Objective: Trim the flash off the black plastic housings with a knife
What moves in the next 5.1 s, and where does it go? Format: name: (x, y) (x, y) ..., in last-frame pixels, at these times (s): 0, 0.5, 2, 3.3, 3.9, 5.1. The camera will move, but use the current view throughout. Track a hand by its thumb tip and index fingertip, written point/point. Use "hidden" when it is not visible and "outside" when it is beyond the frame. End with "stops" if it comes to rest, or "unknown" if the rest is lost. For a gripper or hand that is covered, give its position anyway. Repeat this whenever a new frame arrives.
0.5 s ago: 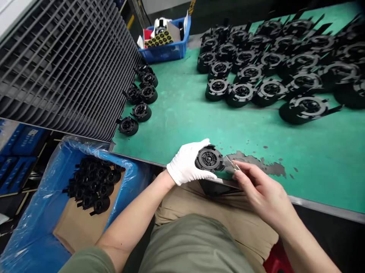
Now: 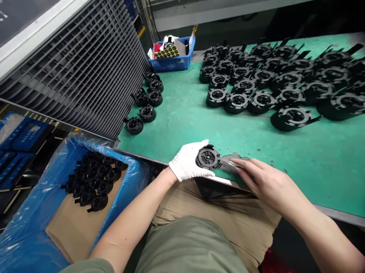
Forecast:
black round plastic housing: (208, 157) (209, 158) (223, 176) (212, 162) (212, 165) (210, 166)
small metal trimming knife: (235, 165) (240, 155) (258, 176) (257, 182) (226, 175) (218, 173)
left hand: (217, 180)/(208, 142) (218, 180)/(211, 145) (238, 210)/(214, 149) (221, 184)/(210, 142) (218, 181)/(220, 149) (209, 178)/(218, 150)
right hand: (239, 171)/(230, 161) (241, 163)/(235, 156) (247, 178)/(241, 179) (253, 186)/(243, 179) (240, 187)/(225, 178) (223, 181)/(229, 190)

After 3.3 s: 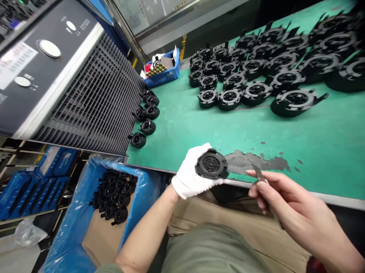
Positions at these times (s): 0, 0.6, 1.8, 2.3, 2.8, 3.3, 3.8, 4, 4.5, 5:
black round plastic housing: (212, 165) (214, 168) (212, 168) (210, 169) (218, 158) (219, 171) stops
small metal trimming knife: (262, 180) (231, 176) (224, 175) (225, 174) (249, 163) (244, 167) (230, 164) (229, 163) (229, 167) (231, 182)
left hand: (224, 187)/(207, 145) (224, 183)/(219, 149) (216, 182)/(217, 151) (215, 182)/(214, 152) (229, 181)/(210, 151) (224, 181)/(218, 157) (225, 181)/(220, 164) (222, 181)/(221, 163) (222, 181)/(222, 168) (226, 182)/(217, 173)
right hand: (256, 185)/(248, 178) (248, 187)/(231, 180) (231, 182)/(239, 192) (228, 175)/(235, 189) (251, 163)/(240, 173) (243, 170)/(239, 166) (241, 172)/(236, 169) (252, 174)/(237, 173) (254, 178)/(237, 174) (243, 192)/(238, 189)

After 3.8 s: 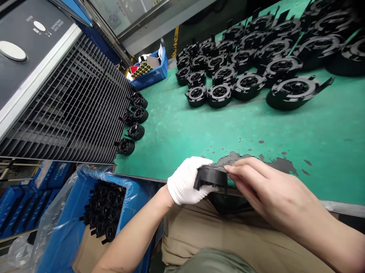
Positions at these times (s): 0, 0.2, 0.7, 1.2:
small metal trimming knife: (224, 168) (221, 168) (222, 173) (225, 192)
left hand: (220, 189)/(213, 168) (217, 188)/(215, 167) (216, 188)/(216, 173) (221, 190)/(210, 179)
right hand: (237, 178)/(230, 174) (249, 181)/(231, 179) (252, 186)/(231, 182) (240, 205)/(234, 200)

